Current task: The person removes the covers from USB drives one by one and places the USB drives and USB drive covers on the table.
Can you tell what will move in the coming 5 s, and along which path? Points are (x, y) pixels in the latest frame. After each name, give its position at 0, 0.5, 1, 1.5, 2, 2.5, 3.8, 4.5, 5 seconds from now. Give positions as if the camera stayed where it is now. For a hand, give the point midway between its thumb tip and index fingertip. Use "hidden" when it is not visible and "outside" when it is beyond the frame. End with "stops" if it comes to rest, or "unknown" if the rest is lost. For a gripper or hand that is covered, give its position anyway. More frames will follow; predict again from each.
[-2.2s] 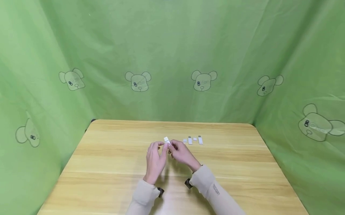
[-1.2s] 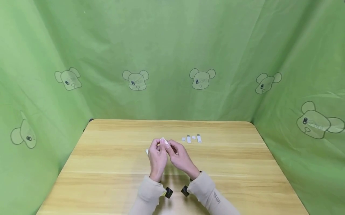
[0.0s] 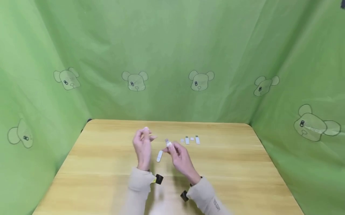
white USB drive: (168, 143) (177, 132) (182, 129) (179, 133) (176, 137) (176, 139) stops
white USB drive cover: (147, 128) (157, 136) (159, 139) (159, 141) (160, 142) (160, 142) (161, 143) (162, 138) (164, 134)
left hand: (159, 130) (167, 137) (168, 140) (168, 141) (169, 142) (169, 142) (170, 143) (170, 139) (172, 135)
right hand: (176, 147) (184, 136) (190, 133) (187, 137) (185, 141) (185, 143) (186, 146) (187, 144) (189, 141)

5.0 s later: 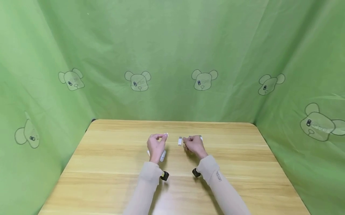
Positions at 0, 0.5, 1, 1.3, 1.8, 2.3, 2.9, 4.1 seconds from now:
white USB drive cover: (167, 134) hidden hidden hidden (176, 141) stops
left hand: (175, 135) (179, 136) (182, 140) (182, 141) (182, 141) (179, 133) (175, 138) (170, 148)
right hand: (192, 141) (197, 138) (200, 139) (200, 138) (201, 140) (200, 140) (190, 141) (175, 151)

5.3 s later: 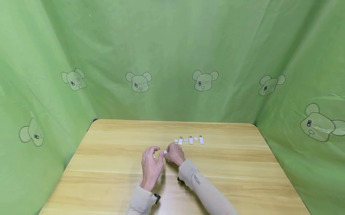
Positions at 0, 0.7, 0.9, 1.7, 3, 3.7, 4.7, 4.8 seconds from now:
white USB drive: (165, 153) (170, 140) (171, 137) (168, 144) (173, 141) (172, 137) (172, 141) (172, 140)
white USB drive cover: hidden (169, 146) (170, 144) (162, 144) (155, 144) (158, 147) stops
left hand: (170, 150) (171, 149) (173, 147) (171, 143) (163, 143) (166, 146) stops
right hand: (176, 155) (178, 139) (179, 136) (178, 145) (183, 147) (181, 143) (179, 144) (179, 145)

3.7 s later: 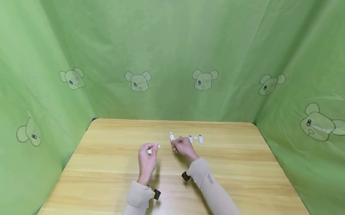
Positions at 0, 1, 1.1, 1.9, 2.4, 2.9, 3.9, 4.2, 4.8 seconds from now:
white USB drive cover: (158, 146) (159, 147) (159, 147) (160, 148) (160, 147) (160, 146) (164, 135) (166, 137) (166, 139)
left hand: (166, 145) (167, 146) (167, 146) (168, 146) (167, 146) (167, 146) (173, 136) stops
right hand: (181, 142) (179, 144) (178, 144) (179, 145) (178, 145) (178, 145) (189, 138) (191, 137) (195, 138)

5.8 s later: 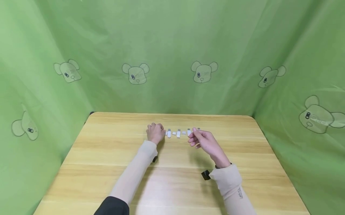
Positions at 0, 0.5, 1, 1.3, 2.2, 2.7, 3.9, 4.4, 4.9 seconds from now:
left hand: (173, 130) (175, 131) (176, 129) (184, 131) (176, 126) (168, 126) (173, 138) (178, 144) (177, 144)
right hand: (199, 133) (201, 134) (201, 134) (200, 135) (200, 133) (190, 133) (161, 143) unknown

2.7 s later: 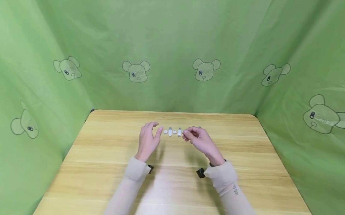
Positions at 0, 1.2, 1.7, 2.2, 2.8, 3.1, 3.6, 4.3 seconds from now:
white USB drive: hidden hidden hidden hidden hidden (161, 133) (164, 136) (161, 140)
white USB drive cover: hidden hidden hidden hidden (150, 141) (155, 131) (157, 134) (158, 136)
left hand: (169, 125) (174, 138) (179, 144) (178, 144) (175, 143) (168, 140) (165, 136) (168, 137)
right hand: (192, 132) (162, 142) unknown

